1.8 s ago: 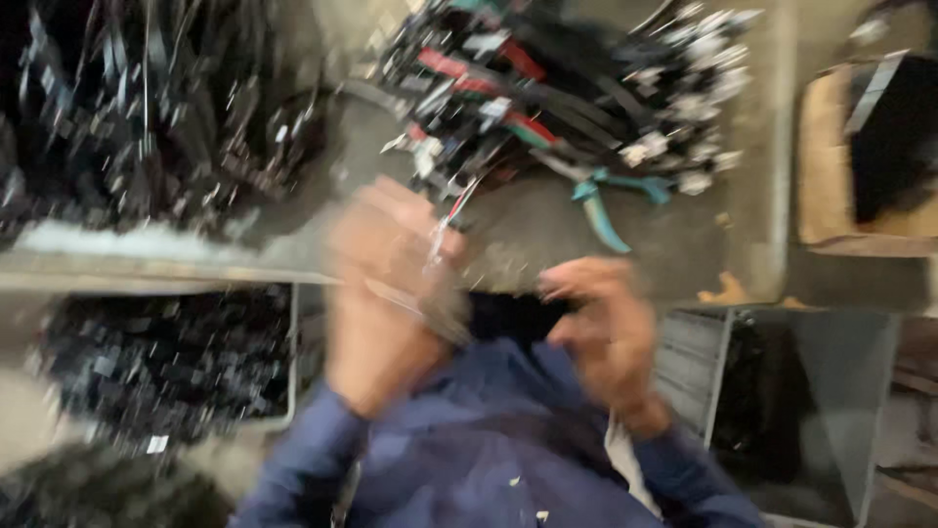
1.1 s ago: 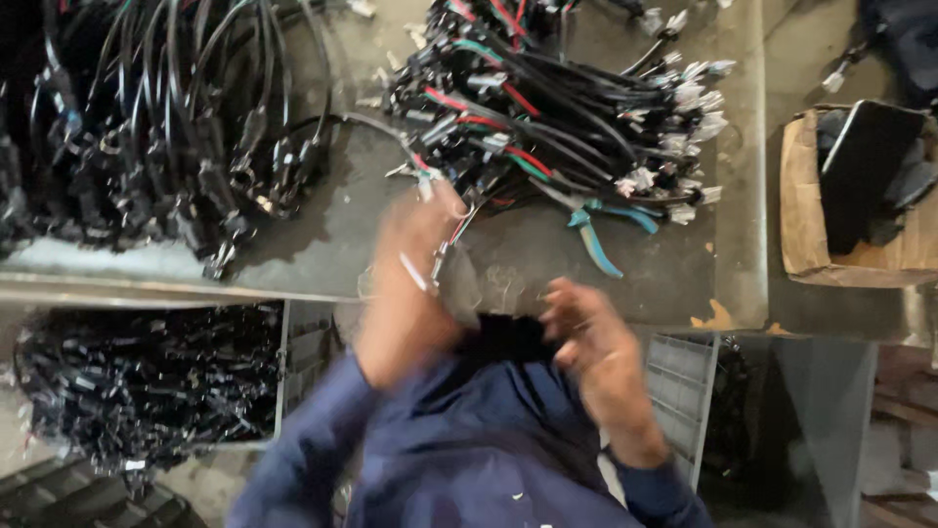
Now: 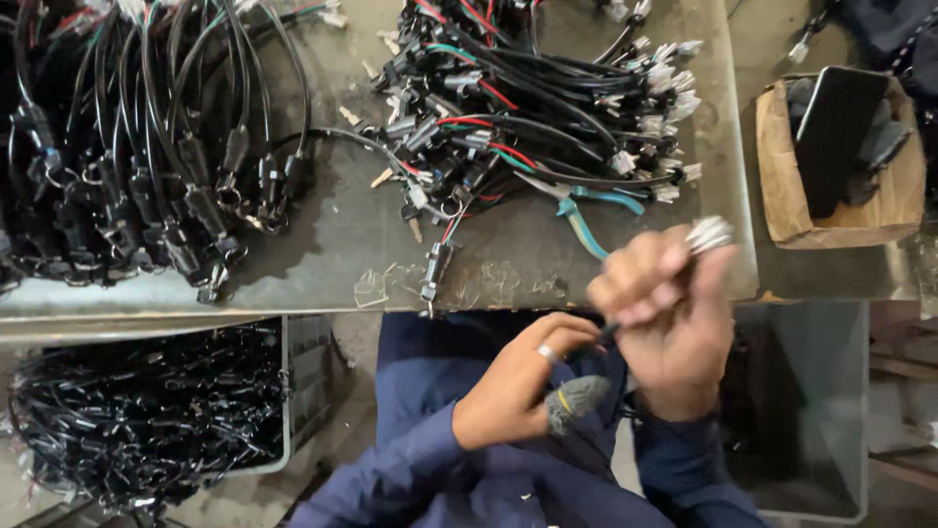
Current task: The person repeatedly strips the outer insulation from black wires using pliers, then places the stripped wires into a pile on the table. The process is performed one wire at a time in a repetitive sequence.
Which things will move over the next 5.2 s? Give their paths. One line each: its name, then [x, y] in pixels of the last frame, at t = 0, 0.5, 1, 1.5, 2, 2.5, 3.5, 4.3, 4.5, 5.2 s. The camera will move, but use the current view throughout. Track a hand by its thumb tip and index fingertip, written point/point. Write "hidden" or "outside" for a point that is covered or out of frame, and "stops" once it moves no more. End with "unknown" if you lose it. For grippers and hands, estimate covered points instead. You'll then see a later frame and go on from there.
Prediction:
teal-handled pliers: [569, 199] [569, 199] [569, 199] [569, 199] [569, 199] [569, 199] [574, 354] [562, 333] [562, 337] [551, 347]
black cable with key switch: [616, 323] [629, 300] [610, 312] [623, 314] [582, 294] [622, 312] [569, 316] [542, 254] [545, 255] [559, 265]
left hand: [581, 391]/[581, 357] [542, 374]/[550, 352] [528, 370]/[531, 310] [528, 383]/[548, 333] [527, 338]/[529, 307] [558, 351]/[557, 324] [511, 319]/[534, 309] [514, 337]/[509, 322] [519, 338]/[515, 329] [490, 350]/[488, 320]
right hand: [725, 266]/[682, 272] [688, 267]/[646, 290] [567, 344]/[565, 328] [553, 355]/[560, 312] [539, 383]/[536, 339] [552, 364]/[547, 346] [580, 367]/[565, 330] [587, 352]/[566, 316] [586, 357]/[560, 321] [555, 367]/[554, 336]

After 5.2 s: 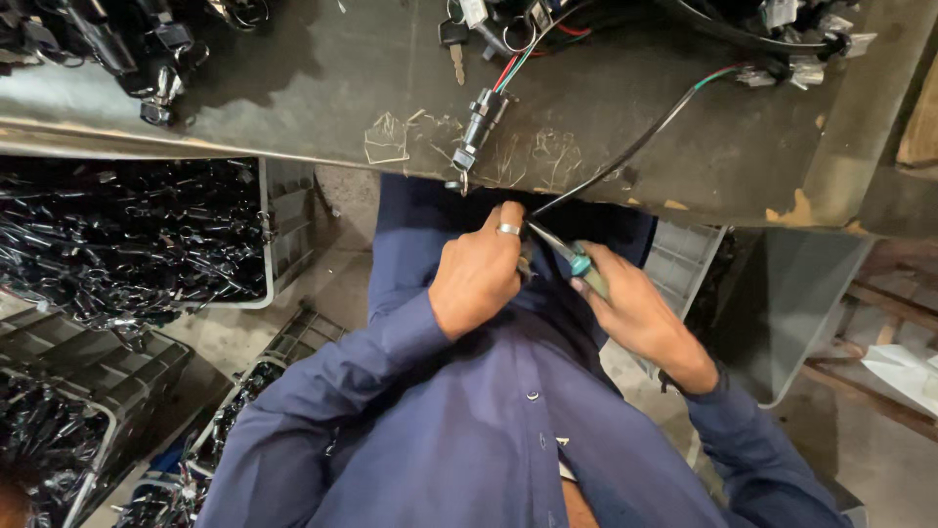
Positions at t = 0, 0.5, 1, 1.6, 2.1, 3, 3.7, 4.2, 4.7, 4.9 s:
teal-handled pliers: [579, 263] [580, 278] [645, 177] [717, 87] stops
black cable with key switch: [619, 163] [621, 182] outside hidden hidden hidden hidden hidden hidden hidden
black cable with key switch: hidden hidden hidden outside [675, 182] [734, 236] [714, 255] [645, 181] [718, 208] [713, 187]
left hand: [507, 254]/[511, 218] [553, 288]/[570, 249] [213, 73]/outside [511, 104]/[535, 45] [573, 279]/[582, 260] [575, 287]/[589, 254] [562, 293]/[601, 251] [561, 249]/[569, 214] [603, 281]/[604, 240] [601, 255]/[591, 212]
right hand: [576, 284]/[583, 248] [562, 278]/[562, 248] [638, 219]/[655, 184] [647, 222]/[609, 171] [921, 57]/[876, 41] [750, 250]/[710, 244] [584, 253]/[625, 187] [560, 294]/[569, 243] [591, 283]/[589, 260] [637, 239]/[641, 208]

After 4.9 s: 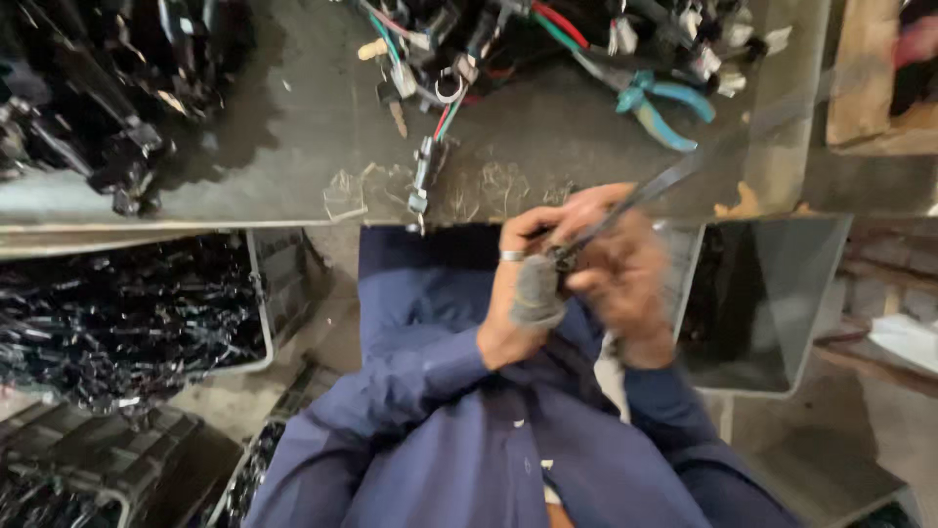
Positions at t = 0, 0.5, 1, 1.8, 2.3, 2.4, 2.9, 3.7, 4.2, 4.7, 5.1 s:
teal-handled pliers: [636, 92] [693, 251] [591, 280] [567, 272] [561, 279] [558, 280] [567, 294] [580, 157] [693, 73] stops
black cable with key switch: [660, 183] [617, 170] [674, 252] [577, 181] [604, 195] [599, 194] [611, 200] hidden hidden hidden hidden
black cable with key switch: hidden hidden hidden hidden hidden hidden hidden hidden [638, 173] [746, 281] [732, 203]
left hand: [567, 261]/[551, 221] [533, 244]/[524, 223] [535, 305]/[555, 249] [516, 273]/[516, 252] [497, 257]/[496, 239] [494, 268]/[496, 239] [538, 300]/[543, 258] [322, 54]/[335, 8] [532, 274]/[546, 222] [587, 320]/[601, 284] [553, 297]/[559, 279]
right hand: [589, 241]/[593, 212] [655, 271]/[664, 248] [584, 285]/[580, 253] [591, 297]/[571, 258] [558, 291]/[568, 274] [555, 298]/[564, 276] [540, 306]/[545, 274] [604, 190]/[603, 150] [804, 43]/[662, 50] [883, 218]/[811, 236] [819, 180]/[742, 195]

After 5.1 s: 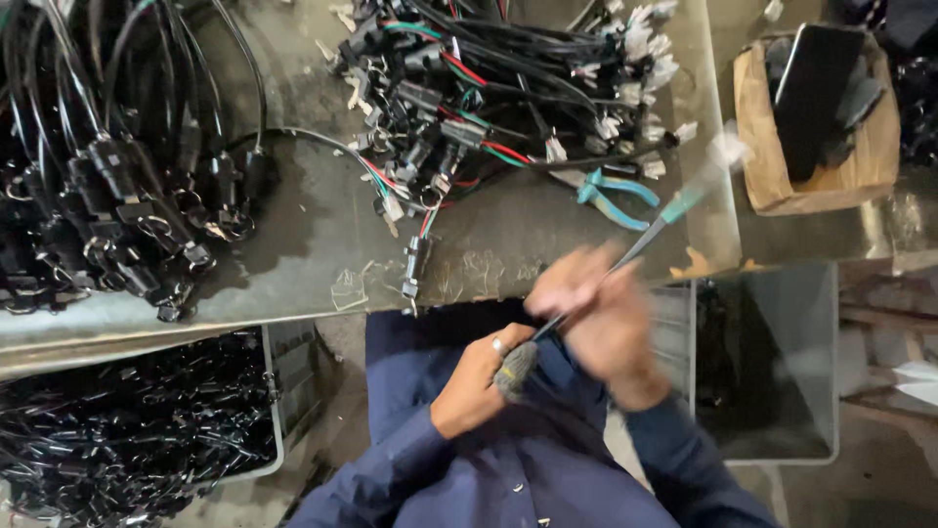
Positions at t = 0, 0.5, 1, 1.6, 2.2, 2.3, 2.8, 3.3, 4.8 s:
teal-handled pliers: [592, 188] [592, 188] [592, 188] [592, 188] [592, 188] [592, 188] [587, 201] [535, 362] [542, 325]
black cable with key switch: [604, 276] [600, 294] [603, 306] [536, 237] [589, 270] [603, 286] [534, 228] [603, 299] [529, 239]
left hand: [531, 359]/[534, 342] [507, 352]/[509, 314] [519, 367]/[524, 319] [493, 327]/[490, 303] [529, 345]/[522, 323] [537, 347]/[532, 324] [487, 315]/[480, 306] [485, 320]/[503, 314] [507, 329]/[499, 315]
right hand: [693, 245]/[643, 261] [548, 327]/[546, 313] [538, 345]/[565, 281] [519, 357]/[509, 320] [533, 351]/[525, 333] [530, 357]/[524, 339] [576, 235]/[610, 198] [541, 399]/[531, 351] [569, 343]/[547, 312]

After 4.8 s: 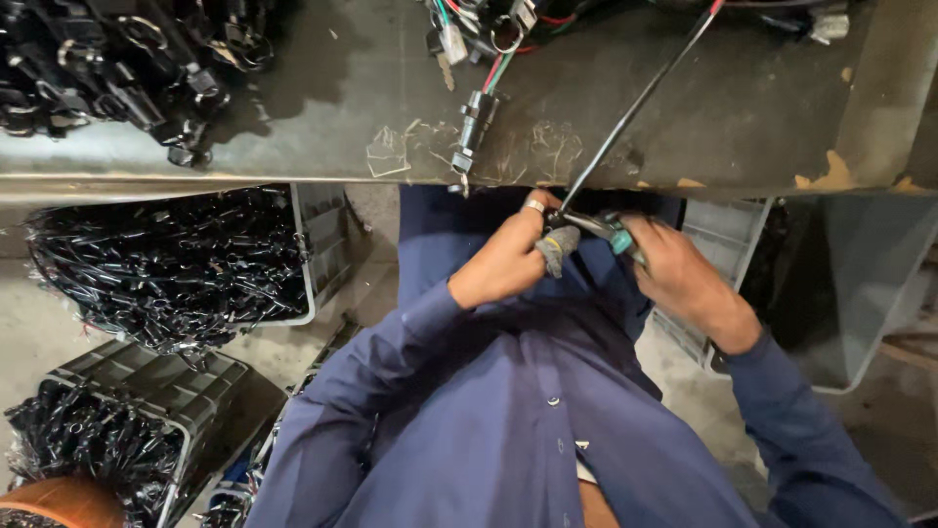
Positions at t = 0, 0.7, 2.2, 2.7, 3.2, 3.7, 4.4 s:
teal-handled pliers: [617, 235] [601, 244] [689, 235] [799, 48] outside stops
black cable with key switch: [623, 125] [618, 131] outside hidden hidden hidden hidden
black cable with key switch: [703, 18] [703, 18] [703, 18] outside [703, 184] [667, 252] [702, 207]
left hand: [570, 234]/[563, 216] [537, 244]/[534, 205] [310, 130]/[267, 68] outside [569, 244]/[589, 237] [614, 292]/[634, 258] [570, 286]/[586, 264]
right hand: [635, 261]/[619, 221] [604, 267]/[601, 233] [655, 237]/[666, 203] [731, 139]/[744, 101] outside/[851, 44] outside/[847, 249] [715, 217]/[668, 223]

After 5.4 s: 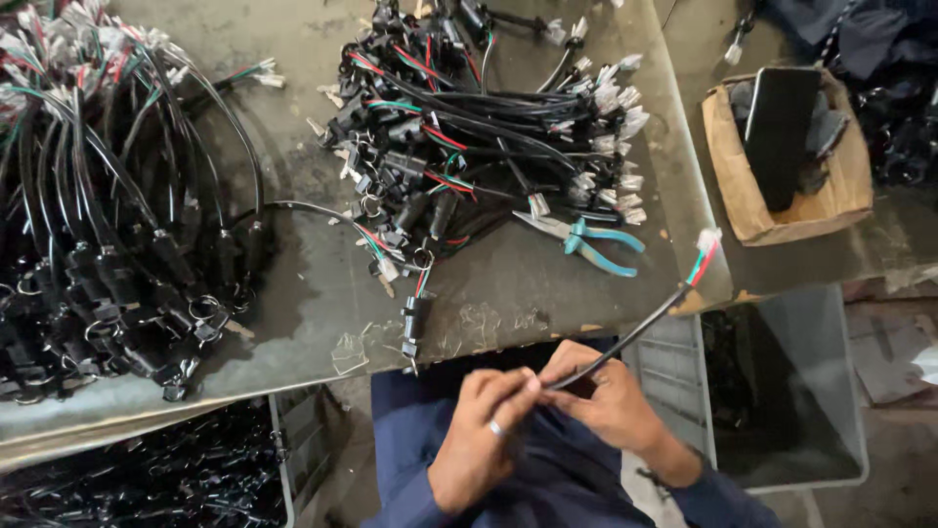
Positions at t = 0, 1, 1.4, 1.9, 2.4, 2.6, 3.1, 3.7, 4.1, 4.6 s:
teal-handled pliers: [576, 236] [576, 236] [576, 236] [622, 328] [555, 396] [554, 396] [563, 384] [546, 380] [537, 392] [549, 397]
black cable with key switch: [613, 351] [596, 312] [610, 273] [591, 300] [603, 321] [611, 322] [538, 265] [534, 270] [549, 276] [555, 287]
left hand: [517, 413]/[533, 373] [533, 389]/[529, 366] [532, 385]/[503, 342] [498, 365]/[483, 352] [507, 367]/[514, 347] [506, 375]/[511, 354] [518, 381]/[508, 364] [486, 384]/[482, 337] [496, 378]/[487, 344] [514, 401]/[516, 354]
right hand: [544, 395]/[543, 384] [541, 399]/[535, 385] [526, 349]/[529, 324] [595, 345]/[601, 322] [564, 403]/[549, 359] [564, 388]/[544, 359] [585, 389]/[565, 354] [561, 389]/[554, 361] [561, 410]/[543, 370] [546, 395]/[539, 371]

